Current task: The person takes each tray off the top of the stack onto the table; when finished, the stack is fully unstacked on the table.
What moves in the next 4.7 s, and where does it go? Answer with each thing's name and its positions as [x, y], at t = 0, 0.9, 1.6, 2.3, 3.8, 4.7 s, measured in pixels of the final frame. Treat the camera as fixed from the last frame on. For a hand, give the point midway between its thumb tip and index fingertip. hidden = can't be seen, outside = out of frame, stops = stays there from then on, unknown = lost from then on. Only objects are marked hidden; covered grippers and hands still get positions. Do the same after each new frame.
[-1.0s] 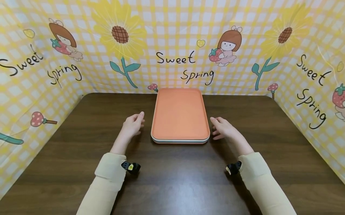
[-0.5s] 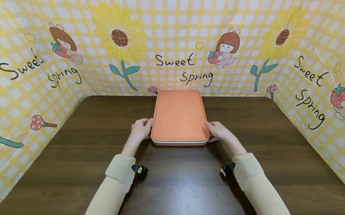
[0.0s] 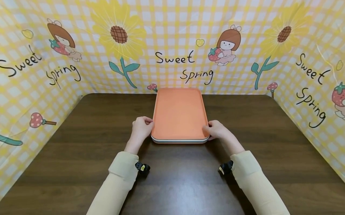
orange tray: [180, 113] [180, 113] [179, 112] [176, 112] [162, 112] [130, 111]
left hand: [148, 122] [146, 127] [146, 124] [144, 122] [129, 122] [99, 123]

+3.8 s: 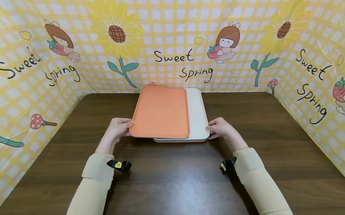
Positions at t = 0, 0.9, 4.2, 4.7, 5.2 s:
orange tray: [161, 111] [130, 111] [103, 116] stops
left hand: [129, 121] [99, 123] [66, 127] unknown

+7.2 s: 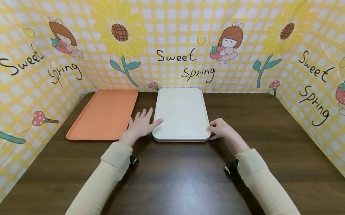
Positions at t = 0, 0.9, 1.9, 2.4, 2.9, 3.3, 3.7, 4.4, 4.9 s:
white tray: [181, 113] [181, 113] [181, 113] [181, 113] [170, 113] [162, 113] [157, 113] stops
teal tray: [181, 140] [181, 140] [181, 139] [181, 139] [170, 140] [160, 140] [155, 140] [152, 139] [152, 140]
orange tray: [181, 142] [181, 142] [181, 141] [181, 141] [170, 142] [160, 142] [156, 142] [153, 141] [153, 141]
left hand: [152, 113] [153, 110] [150, 123] [149, 123] [138, 124] [129, 124] [121, 125] [122, 124] [117, 125]
right hand: [201, 131] [200, 131] [201, 130] [201, 131] [191, 131] [183, 131] [179, 130] [175, 131] [174, 130]

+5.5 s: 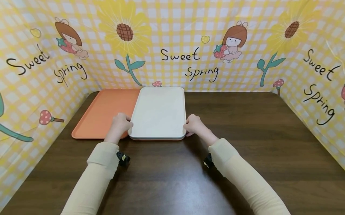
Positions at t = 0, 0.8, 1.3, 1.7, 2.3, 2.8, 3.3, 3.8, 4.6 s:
white tray: [159, 112] [161, 111] [163, 112] [164, 112] [164, 112] [167, 112] [178, 110] [199, 108] [214, 112]
right hand: [180, 129] [182, 125] [186, 125] [186, 126] [185, 125] [188, 122] [199, 121] [218, 121] [234, 125]

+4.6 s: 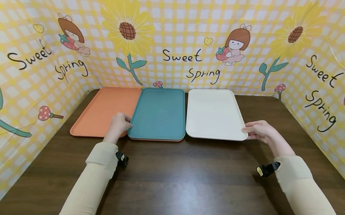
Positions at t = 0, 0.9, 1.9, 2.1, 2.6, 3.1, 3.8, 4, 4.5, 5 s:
right hand: [234, 128] [231, 127] [230, 129] [230, 130] [231, 131] [230, 127] [210, 115] [202, 115] [185, 115] [177, 117]

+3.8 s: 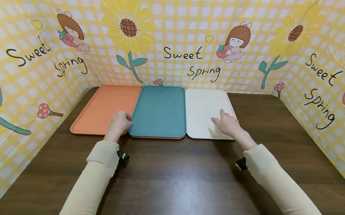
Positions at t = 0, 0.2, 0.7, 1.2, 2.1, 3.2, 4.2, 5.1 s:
right hand: [211, 113] [203, 113] [186, 113] [178, 115] [177, 124] [182, 122] [186, 120] [182, 119]

